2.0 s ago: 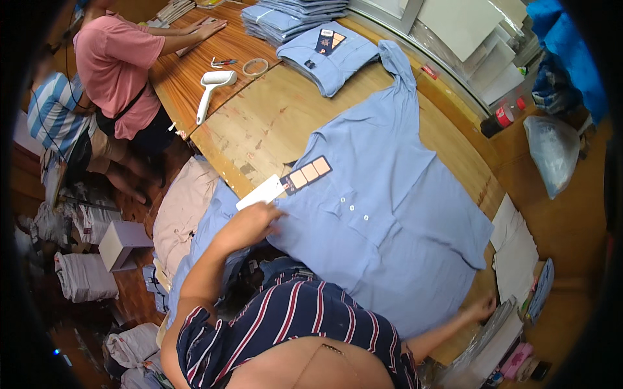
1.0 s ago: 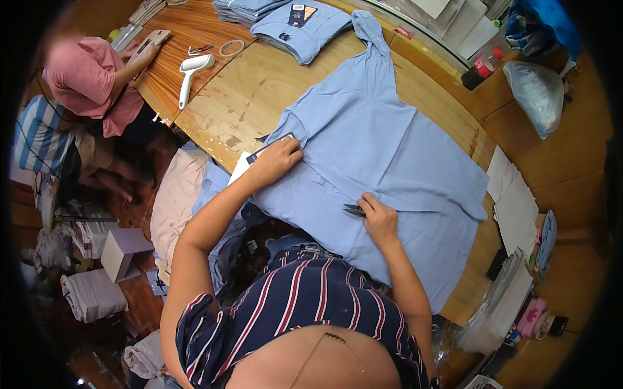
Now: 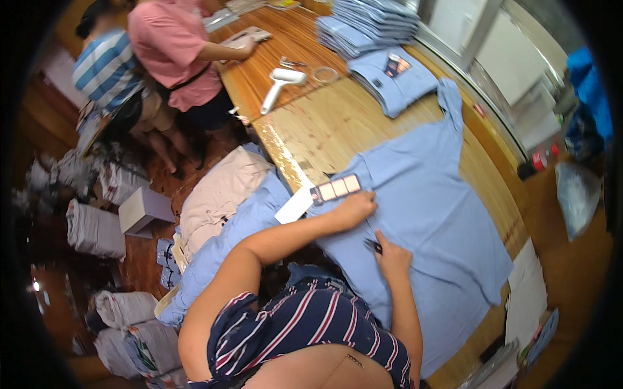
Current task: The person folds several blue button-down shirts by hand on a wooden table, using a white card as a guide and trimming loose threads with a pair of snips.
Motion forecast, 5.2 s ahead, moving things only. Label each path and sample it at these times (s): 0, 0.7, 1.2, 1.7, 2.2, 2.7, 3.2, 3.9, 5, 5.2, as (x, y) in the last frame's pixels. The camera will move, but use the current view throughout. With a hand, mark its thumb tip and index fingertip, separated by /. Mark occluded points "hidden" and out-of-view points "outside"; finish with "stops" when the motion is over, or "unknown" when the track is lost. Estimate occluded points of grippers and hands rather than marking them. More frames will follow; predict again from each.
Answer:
light blue button-down shirt with hang tags: (419, 224) (413, 238) (413, 240) (413, 239) (414, 240) (409, 247) (414, 249) (414, 246) (418, 247) (420, 248)
black thread snips: (374, 246) (384, 243) (376, 224) (376, 226) (433, 256) (403, 266) (390, 272) (391, 249) (467, 297) (473, 315)
left hand: (368, 211)/(366, 208) (365, 207)/(365, 213) (363, 214)/(363, 219) (362, 212)/(364, 217) (278, 274)/(278, 269) (367, 238)/(378, 231) (390, 240)/(393, 236) (386, 230)/(383, 230) (395, 263)/(407, 258) (402, 262)/(410, 260)
right hand: (376, 249)/(378, 232) (376, 244)/(385, 232) (373, 230)/(382, 222) (373, 229)/(382, 222) (424, 253)/(433, 247) (406, 268)/(411, 263) (394, 276)/(400, 270) (387, 249)/(394, 249) (464, 299)/(468, 294) (470, 310)/(475, 307)

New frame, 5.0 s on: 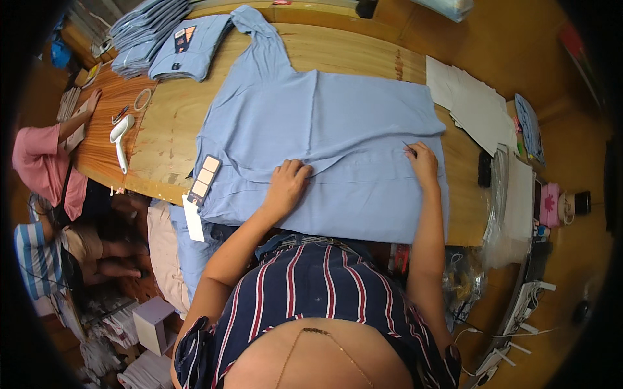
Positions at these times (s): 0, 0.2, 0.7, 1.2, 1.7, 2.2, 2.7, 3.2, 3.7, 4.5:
black thread snips: (411, 150) (431, 159) (443, 183) (419, 180) (411, 163) (402, 145) (393, 127) (282, 138) (274, 143) (286, 132)
left hand: (305, 182)/(309, 169) (310, 175)/(313, 168) (375, 191)/(373, 188) (271, 231)/(268, 226) (248, 216)/(250, 207) (227, 155)/(221, 137) (251, 133)/(253, 125) (258, 136)/(257, 133) (257, 133)/(256, 132) (265, 145)/(263, 142)
right hand: (409, 153)/(408, 147) (424, 158)/(425, 152) (438, 180)/(438, 176) (413, 179)/(412, 175) (445, 202)/(447, 199) (435, 195)/(436, 179) (388, 127)/(389, 116) (278, 142)/(280, 134) (275, 148)/(275, 139) (278, 136)/(285, 132)

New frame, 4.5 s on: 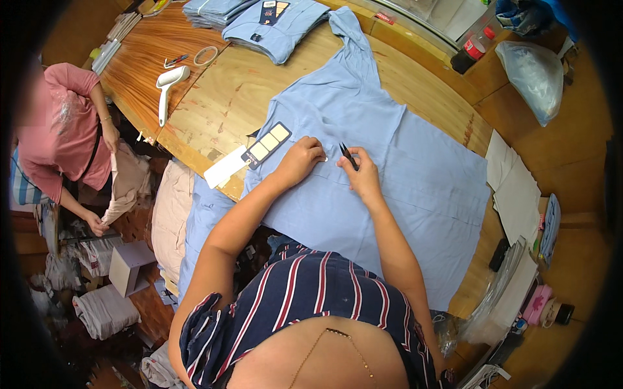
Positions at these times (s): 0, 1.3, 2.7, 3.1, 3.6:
black thread snips: (349, 157) (351, 172) (368, 181) (382, 146) (378, 148)
left hand: (323, 160)/(322, 156) (339, 155)/(339, 152) (288, 176)/(289, 170) (297, 145)/(296, 143) (317, 160)/(314, 155)
right hand: (341, 158)/(347, 155) (347, 176)/(352, 168) (372, 188)/(374, 179) (379, 151)/(384, 151) (378, 155)/(385, 147)

